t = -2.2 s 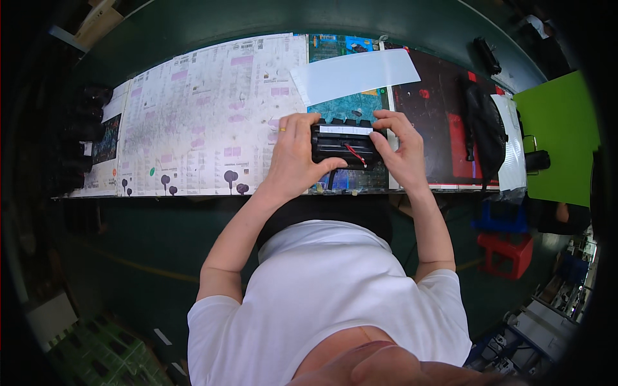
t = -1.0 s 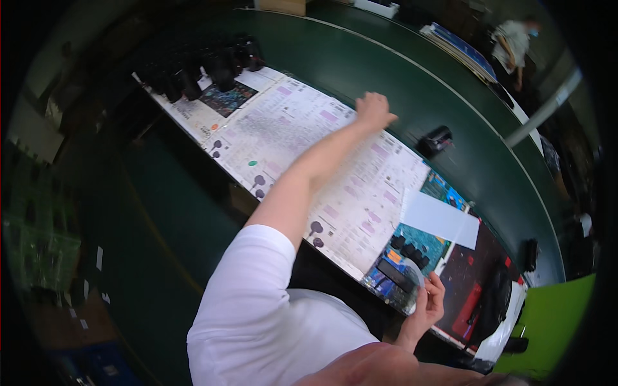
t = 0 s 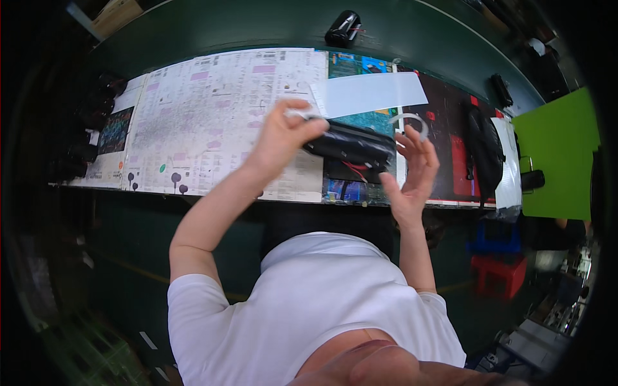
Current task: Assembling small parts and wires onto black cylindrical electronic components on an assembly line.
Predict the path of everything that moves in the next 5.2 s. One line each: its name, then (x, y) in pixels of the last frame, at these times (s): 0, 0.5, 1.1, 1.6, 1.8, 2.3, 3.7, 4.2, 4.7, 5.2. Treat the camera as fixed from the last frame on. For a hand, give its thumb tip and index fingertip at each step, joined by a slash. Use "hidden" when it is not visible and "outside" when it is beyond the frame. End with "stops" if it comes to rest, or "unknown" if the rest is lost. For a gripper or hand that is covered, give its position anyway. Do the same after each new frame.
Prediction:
black cylindrical speaker housing with red wires: (348, 146) (360, 161) stops
thin white adhesive strip: (410, 118) (414, 113) (378, 110) (368, 125) (366, 140) (365, 147) (359, 144) (354, 133) (364, 163) (364, 163)
left hand: (324, 124)/(309, 105) (341, 148)/(323, 135) (358, 138)/(339, 124) (348, 122)/(342, 124) (346, 139)/(337, 140) (343, 147)/(340, 147) (344, 149)/(337, 135) (341, 143)/(334, 141) (345, 162)/(334, 162) (344, 160)/(334, 159)
right hand: (381, 175)/(421, 137) (371, 155)/(414, 128) (393, 159)/(398, 126) (387, 133)/(385, 128) (386, 144)/(388, 145) (387, 150)/(390, 149) (378, 149)/(379, 128) (364, 124)/(363, 119) (385, 160)/(391, 158) (384, 164)/(387, 161)

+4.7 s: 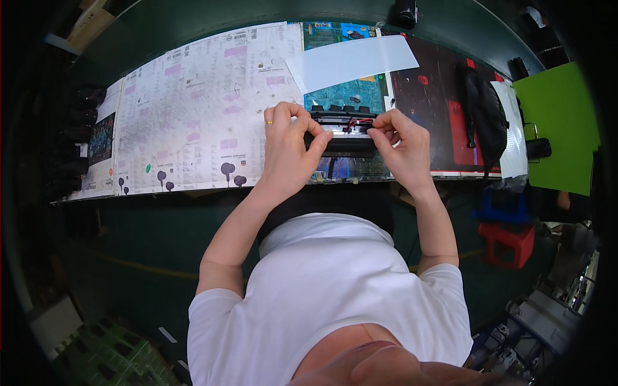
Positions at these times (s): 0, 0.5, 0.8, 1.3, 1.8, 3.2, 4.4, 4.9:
black cylindrical speaker housing with red wires: (344, 133) (344, 133) (344, 133) (347, 133) (371, 12) (401, 9) stops
black cylindrical speaker housing with red wires: hidden hidden hidden hidden (84, 107) (318, 124) (341, 130) (341, 130)
long white backing sheet: (351, 61) (351, 61) (351, 61) (351, 61) (351, 61) (351, 61) (361, 75) (356, 77)
left hand: (328, 137)/(316, 139) (327, 135)/(316, 135) (332, 142)/(325, 127) (338, 147)/(319, 132) (91, 98)/(76, 94) (286, 139)/(291, 126) (296, 104)/(282, 85) (303, 67)/(302, 70)
right hand: (373, 131)/(379, 129) (373, 135)/(375, 132) (379, 150)/(383, 136) (378, 153)/(387, 140) (390, 24)/(394, 17) (345, 143)/(346, 94) (326, 77)/(329, 62) (335, 77)/(339, 70)

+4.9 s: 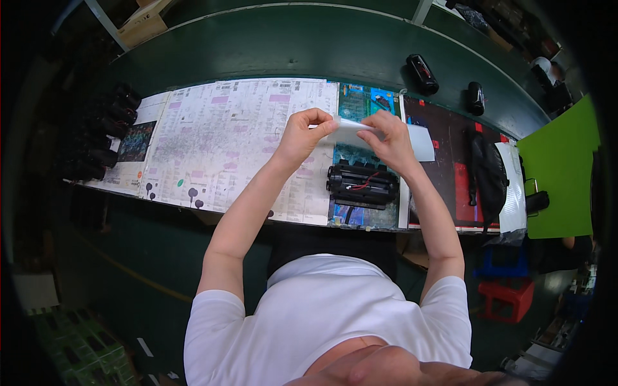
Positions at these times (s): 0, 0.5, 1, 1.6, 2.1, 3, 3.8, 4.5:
long white backing sheet: (379, 138) (380, 141) (293, 138) (169, 268) hidden hidden hidden hidden
thin white adhesive strip: hidden hidden (313, 263) (331, 215) (366, 210) (371, 151) (367, 176) (360, 173)
left hand: (337, 125)/(335, 127) (334, 134)/(334, 136) (235, 138)/(241, 139) (200, 259)/(198, 257) (259, 202)/(257, 193) (355, 161)/(343, 158) (345, 179)/(341, 178) (337, 189)/(334, 164)
right hand: (361, 136)/(365, 131) (346, 131)/(349, 129) (331, 248)/(336, 247) (346, 202)/(350, 197) (390, 202)/(392, 202) (393, 164)/(390, 157) (388, 182)/(389, 180) (390, 178)/(396, 173)

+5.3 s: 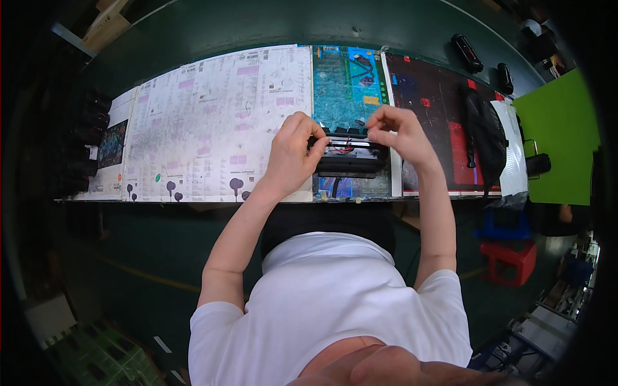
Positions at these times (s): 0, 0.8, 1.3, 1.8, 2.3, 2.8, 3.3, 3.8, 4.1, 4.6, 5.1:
black cylindrical speaker housing with red wires: (351, 155) (350, 155) (350, 154) (355, 151) (332, 41) (327, 10) stops
thin white adhesive strip: (349, 139) (351, 158) (353, 158) (353, 159) hidden hidden hidden hidden hidden hidden hidden
long white sheet of adhesive strips: hidden hidden hidden hidden (518, 147) (512, 152) (523, 146) (375, 94) (357, 89) (350, 99) (349, 97)
left hand: (325, 142)/(318, 140) (326, 159)/(320, 157) (324, 164)/(318, 156) (342, 171)/(333, 157) (309, 59)/(287, 48) (277, 48)/(267, 22) (264, 66)/(262, 48) (349, 77)/(368, 49) (336, 97)/(345, 85) (368, 126)/(374, 114) (370, 114)/(365, 116)
right hand: (369, 136)/(369, 127) (375, 157)/(379, 153) (389, 168)/(390, 153) (370, 170)/(382, 161) (499, 165)/(506, 161) (515, 186)/(523, 185) (551, 167)/(552, 168) (415, 112)/(418, 110) (424, 107)/(423, 104) (407, 129)/(409, 126) (408, 125)/(409, 123)

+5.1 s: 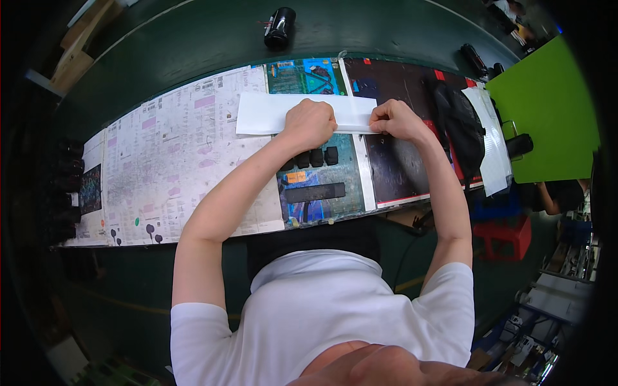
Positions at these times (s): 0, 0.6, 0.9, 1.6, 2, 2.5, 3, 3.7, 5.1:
long white sheet of adhesive strips: (307, 113) (307, 112) (311, 109) (299, 111) (297, 111) (300, 111) (331, 106) (327, 93) hidden
left hand: (331, 127)/(327, 129) (327, 129)/(322, 123) (311, 121)/(297, 118) (281, 128)/(263, 130) (268, 131)/(250, 132) (241, 117)/(230, 112) (296, 111)/(290, 109) (245, 114)/(233, 102) (59, 251)/(64, 237)
right hand: (373, 130)/(374, 128) (339, 129)/(346, 125) (329, 122)/(344, 120) (333, 125)/(349, 125) (333, 126)/(349, 126) (330, 126)/(349, 126) (361, 117)/(365, 98) (380, 90)/(380, 74) (99, 90)/(108, 90)

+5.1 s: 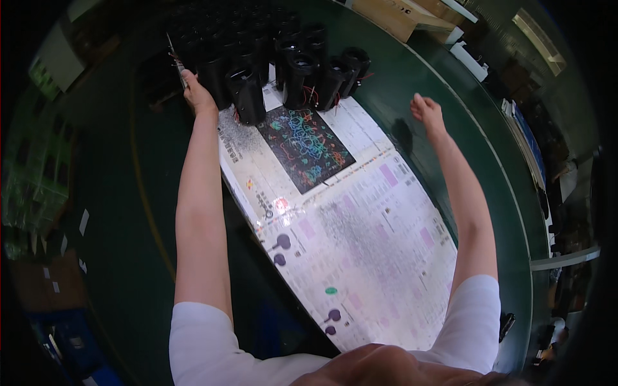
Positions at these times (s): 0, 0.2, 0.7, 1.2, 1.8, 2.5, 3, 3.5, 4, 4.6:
bunch of black cylindrical speaker housings: (285, 72) (288, 74) (296, 129) (422, 239) (425, 257) (424, 259) (423, 259) (433, 285) stops
black cylindrical speaker housing with red wires: hidden hidden (325, 194) (415, 339) (415, 339) (415, 339) (415, 339) (415, 339) (415, 339) (412, 376)
left hand: (182, 71)/(201, 70) (188, 70)/(199, 71) (228, 87)/(253, 86) (361, 173)/(363, 174) (378, 223)/(373, 211) (374, 232)/(379, 205) (358, 217)/(370, 206) (356, 268)/(353, 250) (404, 375)/(424, 368) (425, 375)/(425, 359)
right hand: (415, 94)/(411, 101) (384, 52)/(381, 62) (331, 69)/(308, 69) (454, 178)/(431, 186) (449, 190)/(427, 187) (437, 211)/(428, 197) (455, 221)/(443, 205) (470, 336)/(473, 325) (454, 362)/(460, 355) outside/(438, 380)

